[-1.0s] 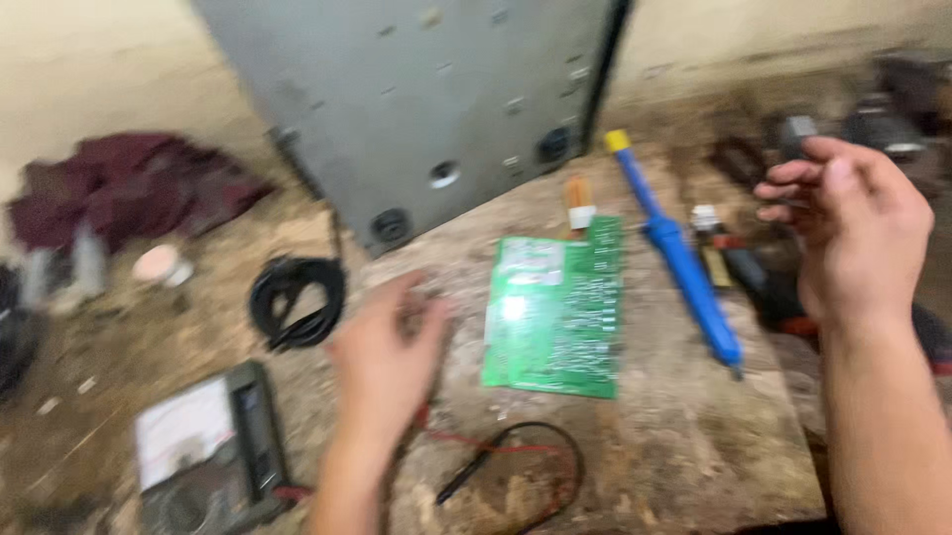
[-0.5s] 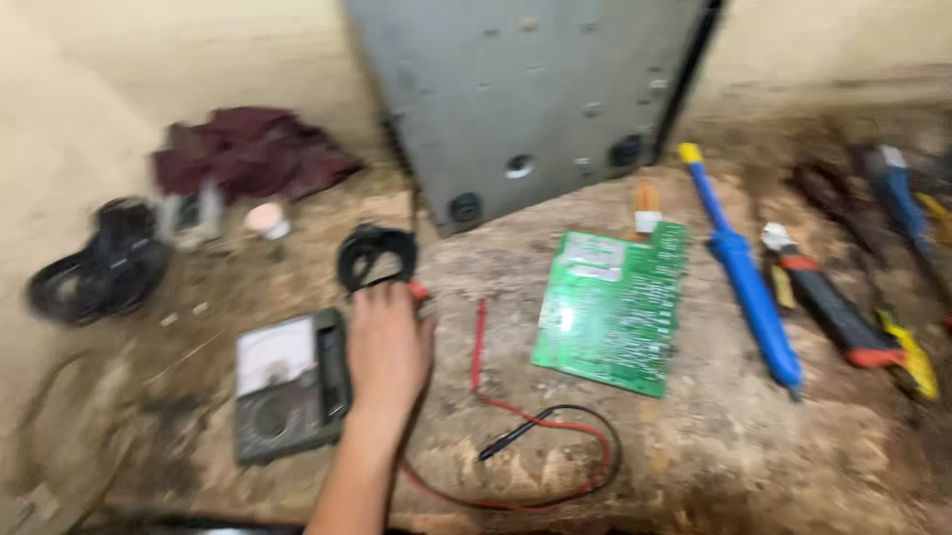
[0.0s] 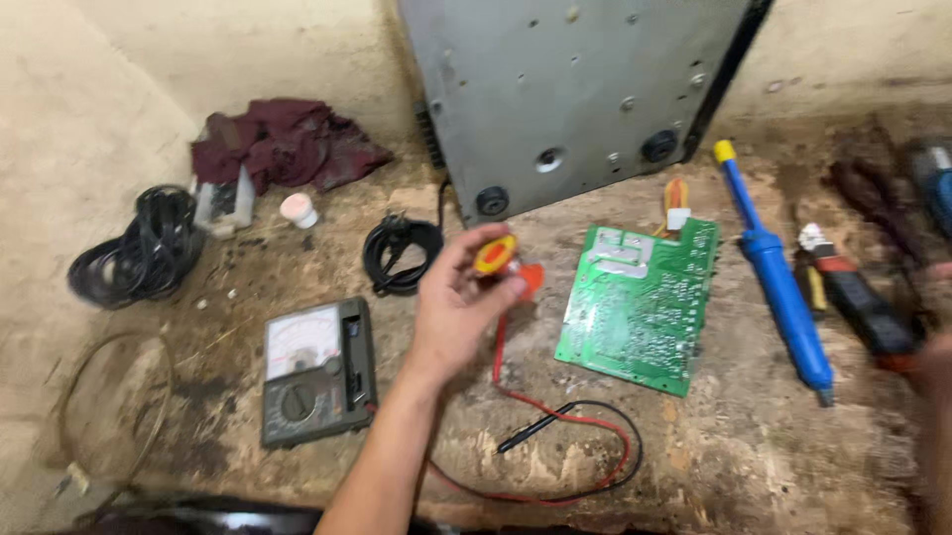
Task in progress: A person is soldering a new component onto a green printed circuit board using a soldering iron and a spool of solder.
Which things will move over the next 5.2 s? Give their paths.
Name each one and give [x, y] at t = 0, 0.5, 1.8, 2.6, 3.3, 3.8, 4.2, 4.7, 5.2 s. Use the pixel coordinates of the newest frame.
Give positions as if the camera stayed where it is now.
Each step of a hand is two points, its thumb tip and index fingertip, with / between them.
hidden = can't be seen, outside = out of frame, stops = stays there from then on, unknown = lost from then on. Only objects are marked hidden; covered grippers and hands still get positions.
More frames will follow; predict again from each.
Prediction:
orange-handled soldering iron: hidden [725, 281] [693, 310] [725, 314] [722, 314] [719, 315] [719, 314] [726, 313] [650, 312]
yellow and orange solder spool: [507, 266] [648, 351] [573, 314] [531, 296] [535, 298] [535, 298] [535, 298] [532, 293] [466, 262]
left hand: [527, 285]/[499, 225] [658, 368]/[666, 318] [600, 309]/[603, 295] [545, 295]/[544, 290] [547, 296]/[544, 292] [546, 295]/[545, 291] [546, 299]/[545, 292] [546, 288]/[546, 291] [541, 264]/[532, 271]
right hand: outside/[925, 228] [695, 340]/[717, 317] [681, 360]/[685, 350] [780, 312]/[754, 304] [774, 310]/[748, 303] [774, 310]/[746, 304] [775, 308]/[748, 304] [781, 309]/[754, 303] [625, 394]/[631, 331]

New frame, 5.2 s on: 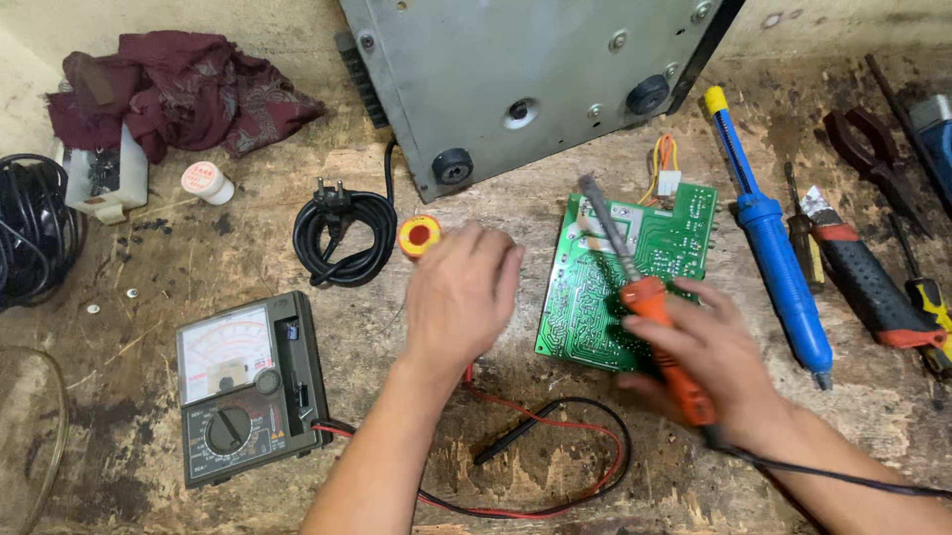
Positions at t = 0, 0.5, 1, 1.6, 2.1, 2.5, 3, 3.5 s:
green printed circuit board: [622, 276] [648, 260] [762, 234] [884, 223] [854, 227] [859, 231] [849, 236] [740, 271]
orange-handled soldering iron: [646, 299] [714, 282] [895, 243] outside outside outside outside [866, 303]
small black transistor: hidden [564, 303] [572, 292] [865, 151] [844, 153] [847, 155] [850, 161] hidden
left hand: [520, 250]/[508, 257] [523, 267]/[525, 260] [567, 293]/[559, 289] [844, 157]/[849, 134] [820, 164]/[829, 142] [825, 164]/[835, 146] [835, 175]/[832, 161] [711, 242]/[697, 236]
right hand: [616, 390]/[626, 324] [663, 358]/[696, 310] [829, 317]/[891, 274] outside outside outside [942, 300]/outside [814, 378]/[854, 338]

